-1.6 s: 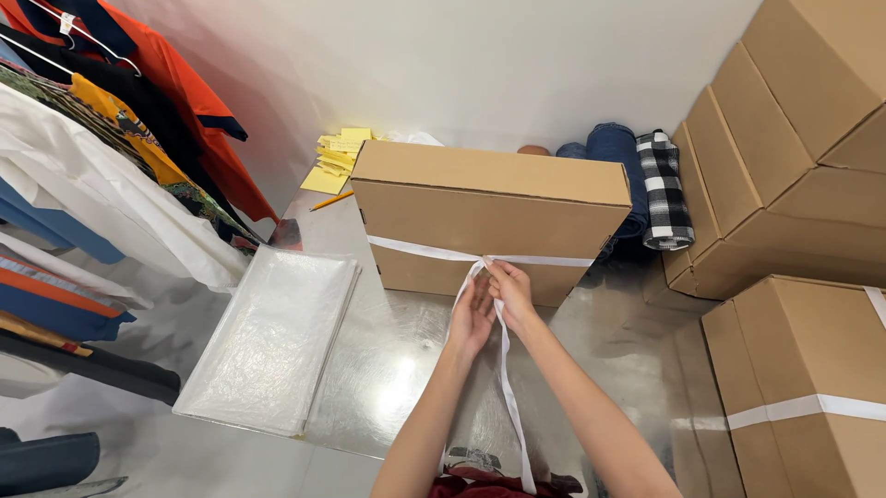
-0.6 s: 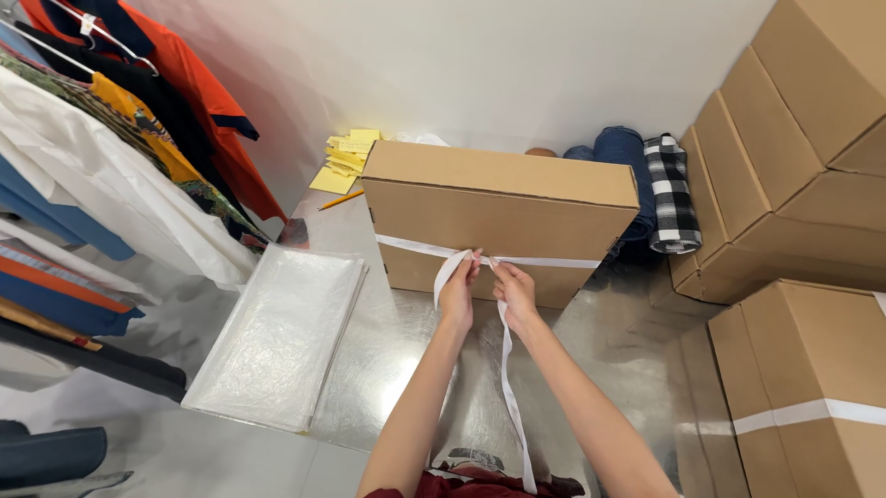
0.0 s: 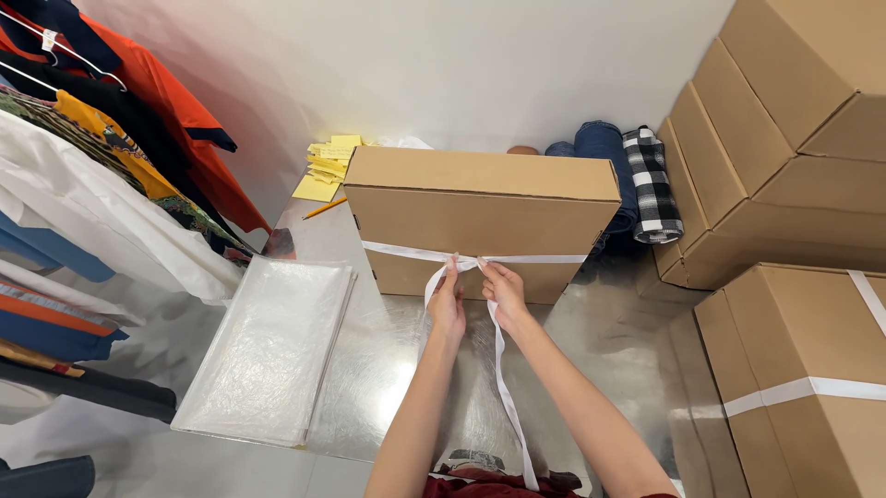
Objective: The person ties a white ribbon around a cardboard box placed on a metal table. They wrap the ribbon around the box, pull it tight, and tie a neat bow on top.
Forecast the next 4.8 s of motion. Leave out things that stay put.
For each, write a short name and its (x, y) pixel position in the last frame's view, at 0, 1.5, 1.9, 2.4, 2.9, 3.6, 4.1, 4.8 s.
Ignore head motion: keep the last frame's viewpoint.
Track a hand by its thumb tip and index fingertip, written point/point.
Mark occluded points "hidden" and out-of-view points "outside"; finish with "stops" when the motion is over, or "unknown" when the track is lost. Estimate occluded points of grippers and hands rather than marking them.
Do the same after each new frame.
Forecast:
long white ribbon: (472, 261) (473, 257) (469, 258) (479, 259) stops
left hand: (454, 257)/(452, 257) (447, 251)/(447, 247) (443, 258)/(441, 262) (441, 265)/(443, 277) (443, 258)/(442, 250) (506, 165)/(504, 172) (510, 160)/(500, 173) (507, 148)/(504, 145)
right hand: (478, 262)/(479, 261) (480, 262)/(479, 262) (481, 260)/(480, 258) (487, 260)/(484, 259) (487, 259)/(486, 258) (474, 267)/(466, 270) (471, 297)/(473, 295) (472, 317)/(467, 312)

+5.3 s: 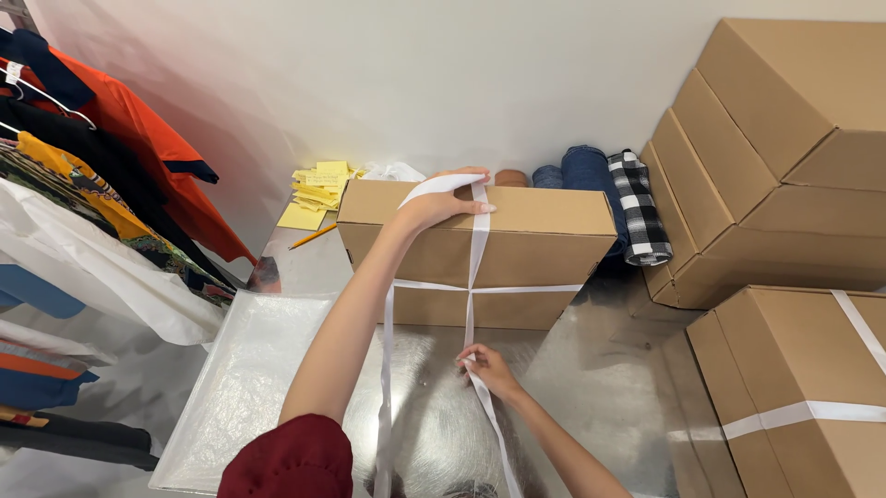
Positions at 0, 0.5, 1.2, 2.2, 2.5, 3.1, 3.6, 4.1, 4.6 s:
brown cardboard box: (475, 255) (477, 270) (430, 230) (432, 415) (442, 398) (461, 403) (449, 437) stops
long white ribbon: (471, 289) (471, 304) (426, 284) (475, 338) (479, 322) (454, 340) (460, 364) (448, 365) (459, 368)
left hand: (489, 213)/(489, 176) (493, 288)/(494, 211) (383, 283)/(344, 208) (351, 444)/(356, 351) (398, 427)/(433, 364) (456, 479)/(476, 435) (469, 389)/(483, 402) (455, 310)/(460, 322) (477, 234)/(478, 239)
right hand: (465, 362)/(458, 354) (470, 365)/(464, 359) (514, 298)/(499, 297) (515, 263)/(513, 262) (486, 273)/(495, 272) (478, 277)/(482, 278) (497, 297)/(495, 292) (467, 334)/(478, 312) (453, 356)/(476, 321)

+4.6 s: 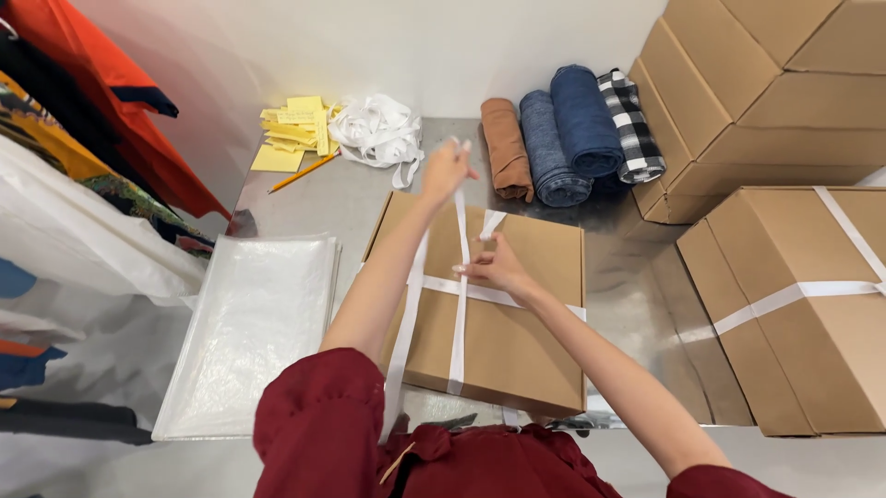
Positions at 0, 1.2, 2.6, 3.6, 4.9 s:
long white ribbon: (462, 286) (460, 291) (485, 284) stops
left hand: (472, 152)/(471, 160) (474, 317)/(472, 319) (483, 276)/(472, 263) (486, 259)/(481, 258) (484, 262)/(489, 261)
right hand: (457, 272)/(476, 240) (488, 220)/(487, 215) (528, 270)/(516, 270) (505, 319)/(501, 340) (473, 310)/(470, 308)

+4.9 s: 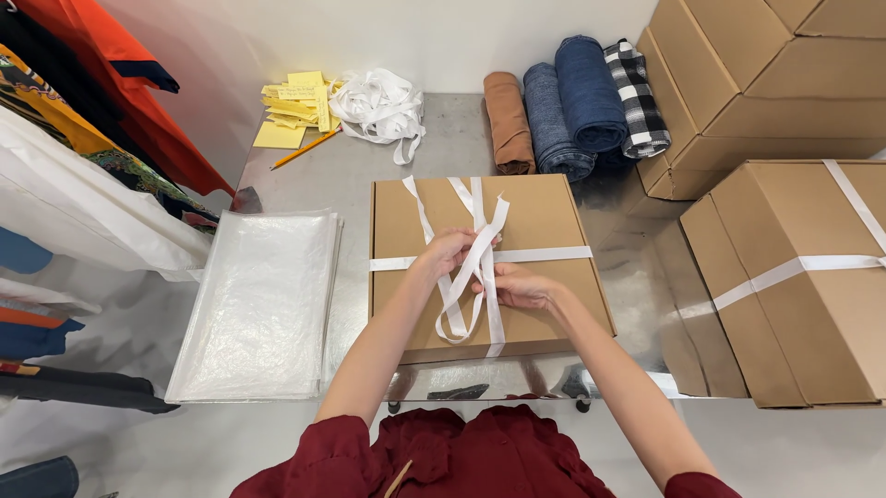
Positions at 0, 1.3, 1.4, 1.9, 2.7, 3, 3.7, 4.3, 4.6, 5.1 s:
long white ribbon: (483, 255) (477, 245) (473, 246) (469, 252) (473, 257) (474, 260) (478, 263) (483, 275) (482, 278) (477, 266)
left hand: (486, 237)/(491, 236) (473, 234)/(477, 233) (471, 235)/(474, 234) (463, 240)/(463, 242) (461, 256)/(463, 251) (465, 249)/(468, 244) (403, 205)/(417, 197) (332, 382)/(335, 359) outside (291, 452)/(286, 429)
right hand: (473, 284)/(470, 282) (572, 222)/(581, 219) (517, 243)/(517, 229) (483, 249)/(492, 252) (494, 264)/(475, 261) (494, 266)/(476, 268) (500, 268)/(476, 267) (504, 269)/(479, 267) (501, 272)/(477, 266) (500, 277)/(478, 270)

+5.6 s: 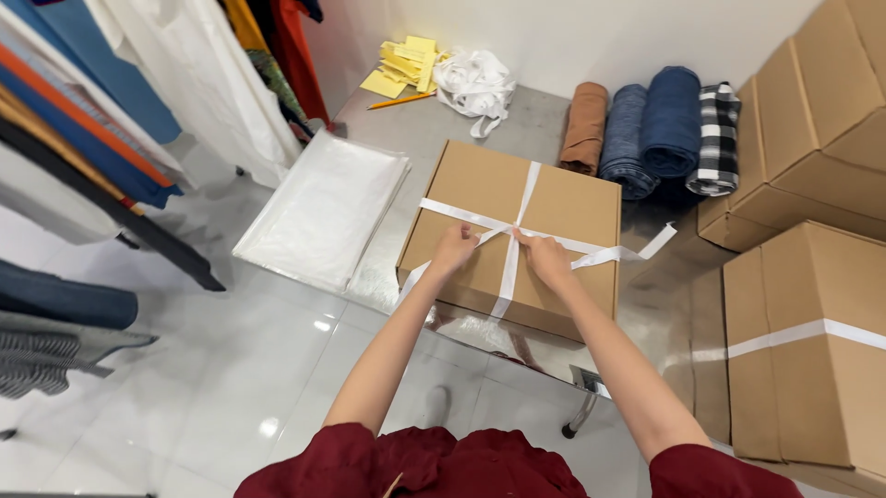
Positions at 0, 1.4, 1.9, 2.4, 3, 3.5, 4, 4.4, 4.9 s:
left hand: (480, 237)/(470, 227) (497, 184)/(497, 182) (507, 168)/(509, 169) (516, 179)/(517, 176) (516, 194)/(497, 183) (519, 209)/(526, 209) stops
right hand: (528, 245)/(510, 232) (534, 245)/(514, 233) (536, 244)/(516, 230) (536, 244)/(516, 229) (536, 243)/(516, 230) (536, 241)/(518, 233) (536, 243)/(545, 234) (531, 236)/(528, 248) (543, 212)/(542, 209)

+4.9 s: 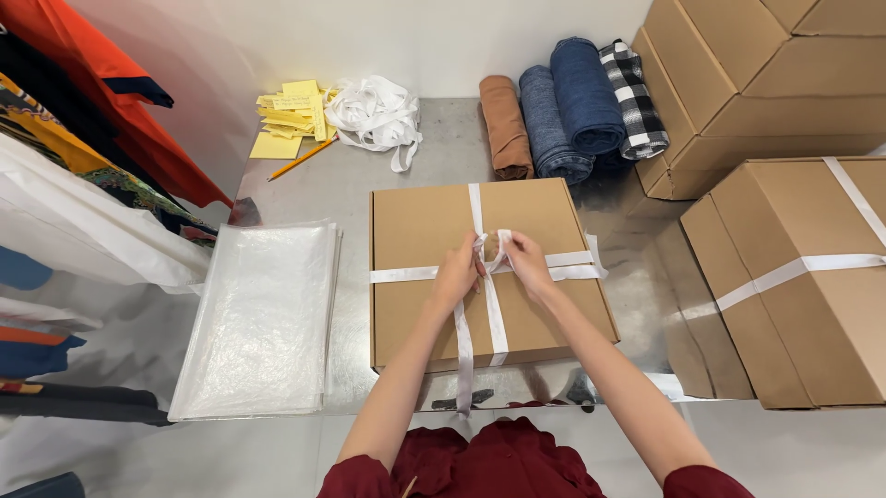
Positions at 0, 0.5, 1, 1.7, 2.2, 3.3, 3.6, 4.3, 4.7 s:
left hand: (475, 253)/(481, 251) (477, 257)/(490, 250) (481, 255)/(476, 235) (490, 256)/(482, 255) (486, 257)/(476, 243) (482, 264)/(482, 261) (480, 239)/(484, 260) (480, 246)/(479, 253) (439, 244)/(440, 244)
right hand: (500, 237)/(497, 232) (487, 249)/(493, 237) (486, 256)/(487, 235) (484, 266)/(476, 251) (488, 246)/(486, 244) (505, 267)/(496, 265) (495, 262)/(487, 260) (493, 261)/(485, 264) (535, 254)/(530, 256)

